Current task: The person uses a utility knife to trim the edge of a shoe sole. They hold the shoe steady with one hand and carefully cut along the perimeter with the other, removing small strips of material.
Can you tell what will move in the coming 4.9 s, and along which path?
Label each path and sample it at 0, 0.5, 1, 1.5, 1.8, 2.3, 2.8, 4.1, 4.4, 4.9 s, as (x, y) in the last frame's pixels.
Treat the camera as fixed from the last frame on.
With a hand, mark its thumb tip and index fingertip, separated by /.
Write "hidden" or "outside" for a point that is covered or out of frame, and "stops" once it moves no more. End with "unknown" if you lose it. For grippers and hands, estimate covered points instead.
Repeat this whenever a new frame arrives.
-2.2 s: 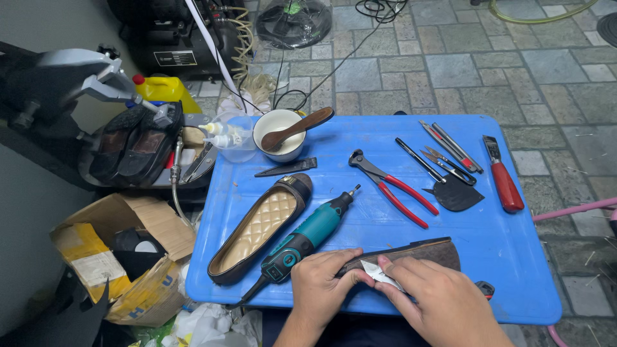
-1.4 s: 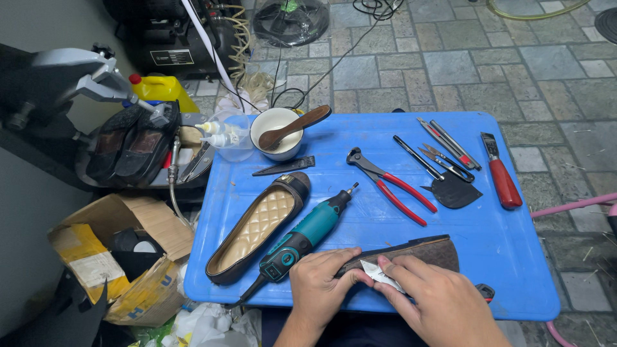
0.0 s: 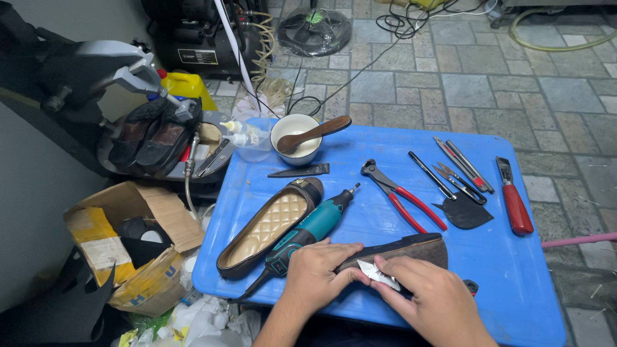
utility knife with black and red handle: (413, 282) (415, 285) (416, 287) (418, 283) (419, 272) (423, 277) (424, 284) (428, 280) stops
left hand: (365, 274)/(359, 247) (368, 278)/(358, 248) (369, 278)/(358, 251) (372, 279)/(359, 248) (381, 278)/(368, 242) (380, 280)/(371, 247) (380, 278)/(371, 246) (387, 276)/(374, 243) (385, 277)/(377, 242) (389, 276)/(380, 244)
right hand: (377, 286)/(381, 263) (379, 287)/(379, 261) (380, 290)/(383, 265) (381, 289)/(385, 264) (385, 285)/(378, 259) (387, 286)/(387, 262) (387, 288)/(389, 261) (394, 286)/(393, 261) (392, 285)/(391, 260) (397, 286)/(397, 261)

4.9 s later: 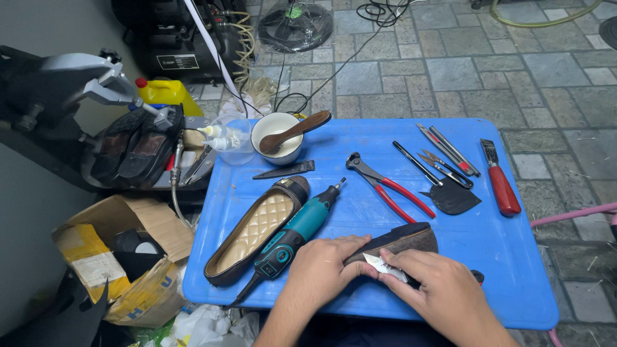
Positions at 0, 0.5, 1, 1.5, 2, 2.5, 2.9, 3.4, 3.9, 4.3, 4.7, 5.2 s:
brown flat shoe with black sole: (372, 248) (371, 247) (369, 246) (372, 246) (371, 247) (374, 245) (374, 245) (373, 244) (371, 247) (361, 249) stops
utility knife with black and red handle: (418, 273) (417, 270) (422, 271) (425, 269) (432, 268) (437, 265) (437, 263) (441, 263) (437, 262) (419, 261) stops
left hand: (377, 271)/(367, 240) (377, 270)/(376, 232) (380, 270)/(373, 236) (381, 267)/(373, 237) (388, 266)/(373, 237) (394, 261)/(377, 234) (398, 260)/(383, 233) (399, 257)/(378, 240) (394, 269)/(378, 240) (373, 269)/(363, 236) (372, 265)/(365, 235) (372, 263)/(364, 237)
right hand: (386, 281)/(384, 255) (382, 278)/(385, 256) (385, 275)/(389, 253) (388, 275)/(387, 250) (394, 273)/(394, 249) (400, 269)/(402, 244) (400, 269)/(402, 246) (402, 266)/(407, 244) (402, 272)/(401, 246) (385, 273)/(384, 247) (380, 271)/(378, 243) (383, 268)/(381, 243)

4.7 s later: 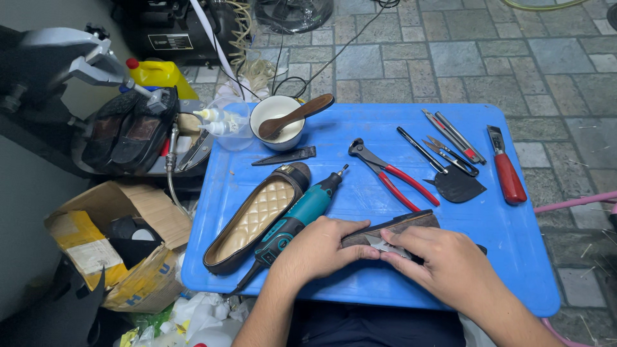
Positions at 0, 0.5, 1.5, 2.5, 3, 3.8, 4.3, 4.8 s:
brown flat shoe with black sole: (361, 239) (362, 237) (367, 240) (370, 237) (375, 237) (376, 233) (378, 233) (384, 233)
utility knife with black and red handle: (423, 250) (426, 251) (433, 256) (437, 256) (441, 254) (445, 249) (449, 249) (454, 249)
left hand: (377, 256)/(369, 225) (377, 253)/(368, 226) (382, 259)/(381, 225) (390, 252)/(382, 222) (396, 250)/(387, 221) (400, 244)/(390, 218) (404, 245)/(393, 219) (410, 245)/(394, 217)
right hand: (384, 261)/(383, 233) (389, 258)/(386, 233) (393, 262)/(390, 233) (395, 261)/(397, 236) (401, 259)/(400, 234) (404, 254)/(407, 234) (406, 252)/(408, 228) (415, 256)/(411, 228)

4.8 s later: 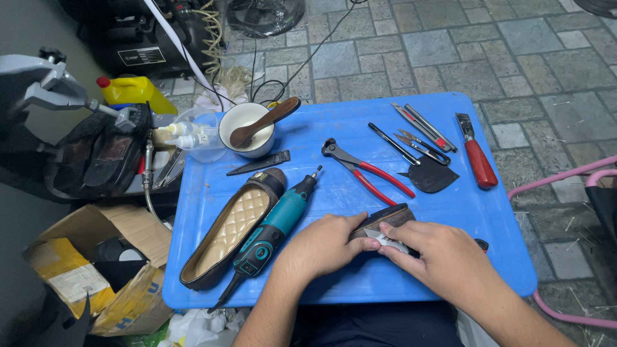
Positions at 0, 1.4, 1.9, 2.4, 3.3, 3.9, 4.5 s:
utility knife with black and red handle: (423, 244) (426, 231) (424, 232) (425, 233) (425, 234) (428, 230) (431, 234)

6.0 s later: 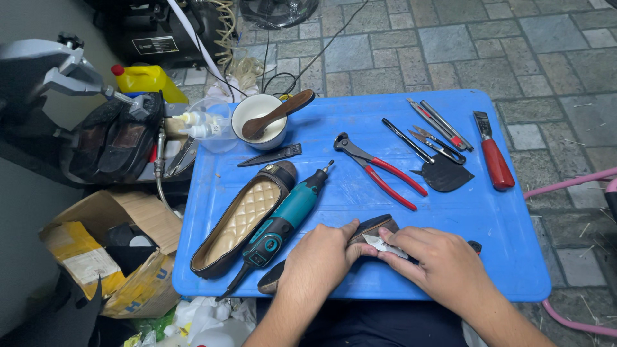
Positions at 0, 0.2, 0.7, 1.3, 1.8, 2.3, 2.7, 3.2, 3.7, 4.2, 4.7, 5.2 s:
utility knife with black and red handle: (419, 249) (421, 247) (425, 236) (425, 235) (430, 234) (427, 230) (424, 227) (423, 225) (427, 233) (428, 232) (429, 235) (433, 234)
left hand: (377, 250)/(356, 224) (379, 251)/(356, 223) (382, 250)/(367, 215) (383, 248)/(369, 215) (388, 249)/(369, 221) (389, 249)/(364, 215) (389, 249)/(366, 215) (386, 244)/(353, 238) (387, 245)/(358, 236) (385, 247)/(366, 216) (383, 239)/(369, 220) (387, 239)/(364, 223)
right hand: (383, 259)/(387, 241) (387, 257)/(386, 236) (389, 252)/(386, 232) (389, 250)/(385, 229) (396, 250)/(391, 228) (398, 251)/(391, 228) (395, 248)/(387, 227) (388, 244)/(384, 225) (389, 248)/(389, 230) (395, 248)/(385, 222) (393, 250)/(391, 228) (399, 245)/(400, 231)

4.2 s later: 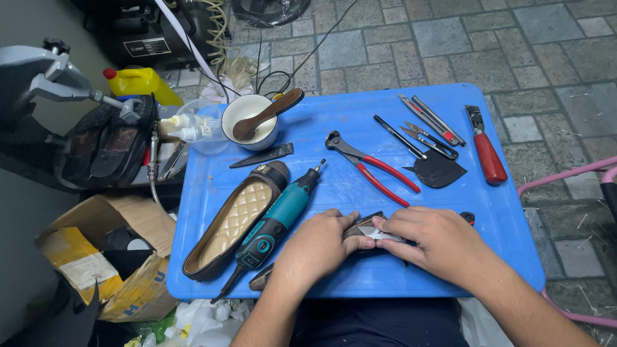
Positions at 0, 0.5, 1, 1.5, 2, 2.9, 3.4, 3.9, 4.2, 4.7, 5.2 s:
brown flat shoe with black sole: (330, 247) (330, 247) (329, 248) (329, 250) (328, 253) (333, 281) (325, 291) (331, 284) (331, 282) (334, 276) (322, 299)
utility knife with black and red handle: (416, 229) (418, 232) (422, 231) (422, 229) (427, 231) (390, 241) (386, 238) (389, 238) (393, 240) (398, 246) (390, 238)
left hand: (374, 245)/(356, 215) (372, 238)/(358, 219) (376, 238)/(354, 222) (381, 237)/(357, 222) (387, 238)/(352, 237) (340, 271)/(334, 237) (343, 270)/(336, 236) (349, 264)/(340, 240) (352, 264)/(342, 241) (351, 262)/(339, 245) (346, 268)/(328, 229)
right hand: (384, 247)/(374, 221) (382, 248)/(380, 226) (388, 243)/(389, 229) (389, 245)/(387, 227) (393, 242)/(392, 227) (362, 274)/(346, 248) (357, 267)/(343, 244) (359, 265)/(349, 245) (362, 267)/(350, 244) (362, 270)/(349, 242) (364, 268)/(349, 247)

